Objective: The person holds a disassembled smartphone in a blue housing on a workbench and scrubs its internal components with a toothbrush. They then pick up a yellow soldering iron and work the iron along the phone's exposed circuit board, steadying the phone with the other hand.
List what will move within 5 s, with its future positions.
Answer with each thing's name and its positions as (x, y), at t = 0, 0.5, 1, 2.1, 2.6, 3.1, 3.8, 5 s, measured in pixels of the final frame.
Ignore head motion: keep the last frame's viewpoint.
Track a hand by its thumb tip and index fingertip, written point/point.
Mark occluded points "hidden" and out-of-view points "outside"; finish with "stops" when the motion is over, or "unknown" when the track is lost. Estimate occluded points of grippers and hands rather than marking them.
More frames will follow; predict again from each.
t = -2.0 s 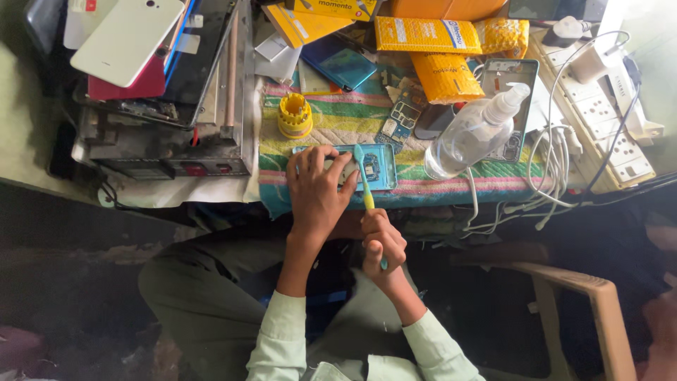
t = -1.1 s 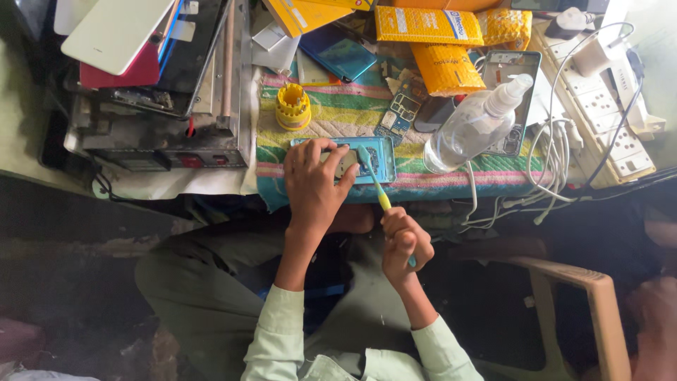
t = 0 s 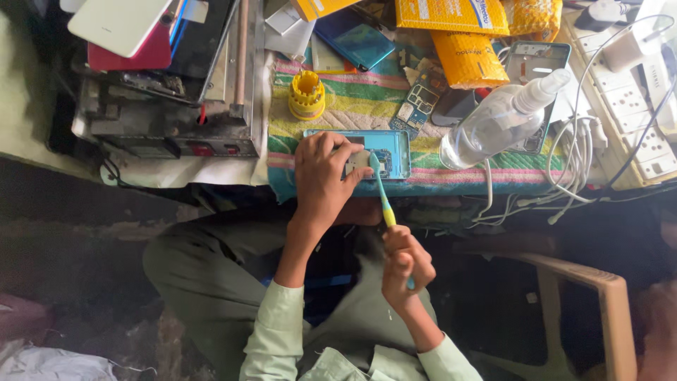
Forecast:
blue and yellow toothbrush: (389, 217) (396, 219) (392, 216) (407, 220) (403, 221) (394, 203) (356, 218) (327, 209)
left hand: (371, 173)/(358, 147) (366, 168)/(360, 141) (363, 164)/(356, 139) (365, 168)/(358, 142) (364, 166)/(357, 143) (363, 164)/(355, 140) (364, 225)/(387, 234) (337, 212)/(353, 217)
right hand: (404, 262)/(391, 256) (422, 263)/(405, 262) (423, 258)/(403, 257) (422, 266)/(407, 263) (422, 264)/(409, 264) (406, 242)/(398, 243) (355, 299)/(367, 277) (449, 286)/(450, 274)

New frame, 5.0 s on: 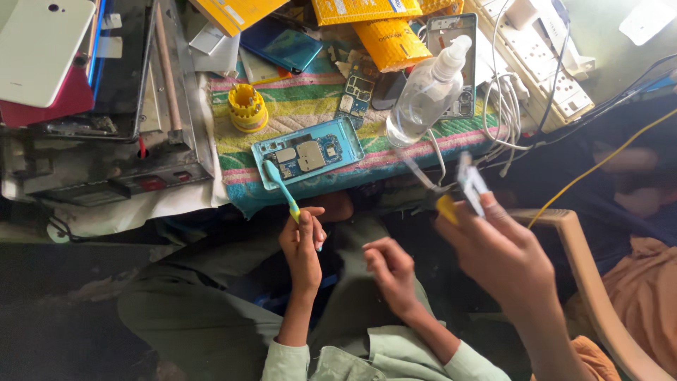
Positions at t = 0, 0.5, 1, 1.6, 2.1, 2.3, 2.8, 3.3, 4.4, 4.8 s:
blue and yellow toothbrush: (295, 213) (298, 214) (303, 214) (259, 193) (303, 154) (312, 126) (323, 105) stops
yellow soldering iron: (452, 213) (452, 213) (427, 226) (433, 198) (418, 201) (414, 202) (435, 196) (448, 183) (429, 205) (420, 202)
left hand: (305, 213)/(322, 214) (309, 214)/(324, 215) (312, 215)/(328, 216) (284, 196)/(273, 178) (300, 170)/(294, 148) (296, 147)/(299, 122) (313, 119)/(317, 94) (328, 163)/(313, 145) (319, 169)/(310, 158) (320, 168)/(316, 162)
right hand: (424, 255)/(422, 244) (532, 247)/(496, 233) (431, 267)/(422, 223) (405, 187)/(409, 175) (392, 188)/(399, 176) (389, 190)/(396, 176) (407, 183)/(413, 172) (410, 169)/(417, 163) (397, 188)/(410, 180) (387, 185)/(397, 178)

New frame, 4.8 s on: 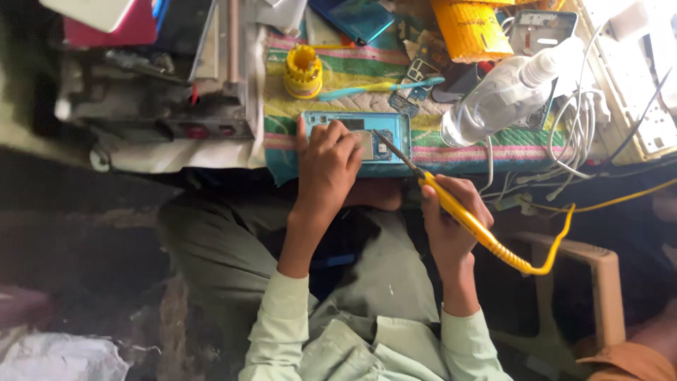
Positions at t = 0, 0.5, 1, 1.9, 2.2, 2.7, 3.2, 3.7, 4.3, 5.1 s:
opened smartphone in blue housing: (358, 138) (356, 134) (359, 131) (360, 126) (360, 126) (360, 126) (371, 121) (377, 123) stops
yellow soldering iron: (455, 208) (457, 185) (453, 193) (495, 201) (497, 182) (449, 225) (464, 219) (453, 212) (457, 213) (468, 215)
left hand: (360, 150)/(358, 143) (358, 147)/(356, 136) (364, 144)/(358, 121) (368, 123)/(321, 85) (348, 140)/(316, 120) (344, 160)/(334, 143) (343, 159)/(340, 146) (341, 155)/(334, 141) (338, 156)/(340, 143) (336, 154)/(333, 139)
right hand: (428, 184)/(441, 179) (424, 162)/(432, 164) (420, 161)/(435, 173) (450, 176)/(458, 174) (451, 157)/(456, 157) (406, 201)/(416, 189) (424, 196)/(429, 183) (406, 191)/(415, 176) (414, 190)/(423, 178) (420, 187)/(428, 178)

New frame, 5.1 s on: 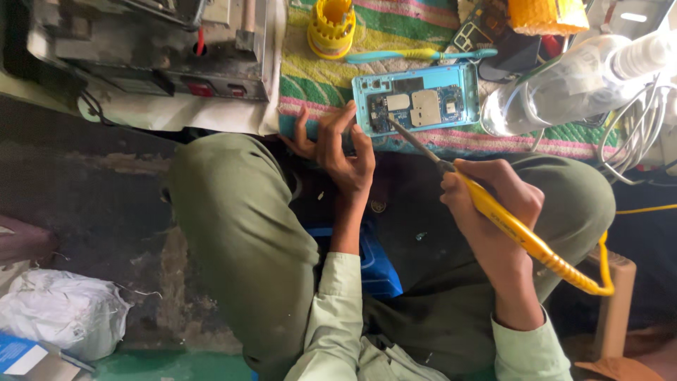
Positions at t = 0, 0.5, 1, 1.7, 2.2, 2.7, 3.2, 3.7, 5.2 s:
yellow soldering iron: (499, 215) (517, 227) (508, 223) (496, 230) (496, 229) (497, 232) (496, 232) (493, 227) (489, 214)
left hand: (356, 125)/(355, 107) (355, 126)/(355, 114) (358, 123)/(354, 112) (360, 123)/(359, 114) (362, 123)/(360, 115) (361, 122)/(359, 114) (362, 123)/(360, 115) (357, 123)/(355, 113) (375, 132)/(373, 125)
right hand: (448, 176)/(459, 167) (470, 182)/(480, 180) (463, 182)/(473, 177) (455, 187)/(470, 182) (457, 185)/(471, 179) (456, 187)/(471, 182) (455, 190)/(469, 183) (453, 187)/(467, 179) (447, 174)/(460, 164)

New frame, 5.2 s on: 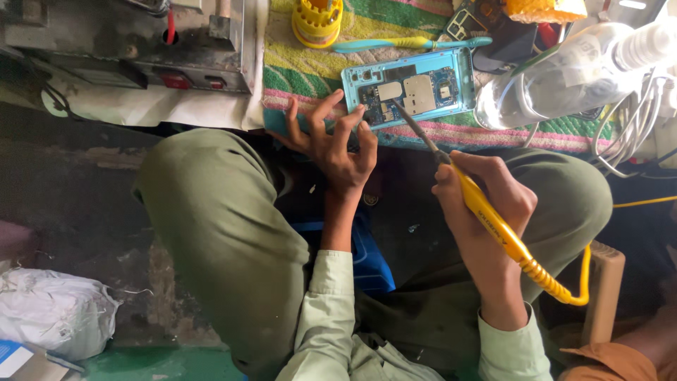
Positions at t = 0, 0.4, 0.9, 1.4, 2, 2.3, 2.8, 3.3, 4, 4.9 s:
yellow soldering iron: (482, 210) (471, 215) (482, 214) (474, 214) (464, 218) (478, 213) (464, 219) (469, 217) (508, 192) (527, 171)
right hand: (439, 168)/(452, 158) (429, 172)/(444, 164) (439, 169)/(455, 159) (432, 172)/(448, 161) (424, 174)/(441, 163) (436, 169)/(453, 160) (424, 175)/(439, 164) (428, 173)/(444, 163) (453, 187)/(449, 162) (481, 166)/(488, 142)

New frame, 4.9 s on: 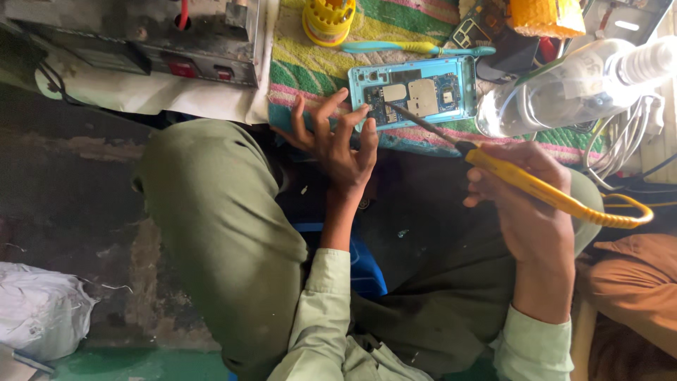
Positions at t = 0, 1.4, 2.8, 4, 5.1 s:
yellow soldering iron: (523, 180) (488, 213) (478, 215) (495, 214) (499, 211)
left hand: (373, 119)/(366, 116) (371, 115)/(365, 114) (370, 115)/(366, 114) (367, 117)/(362, 112) (376, 123)/(380, 108)
right hand: (478, 173)/(486, 150) (454, 203)/(458, 173) (445, 205)/(448, 175) (464, 203)/(470, 172) (474, 175)/(471, 164)

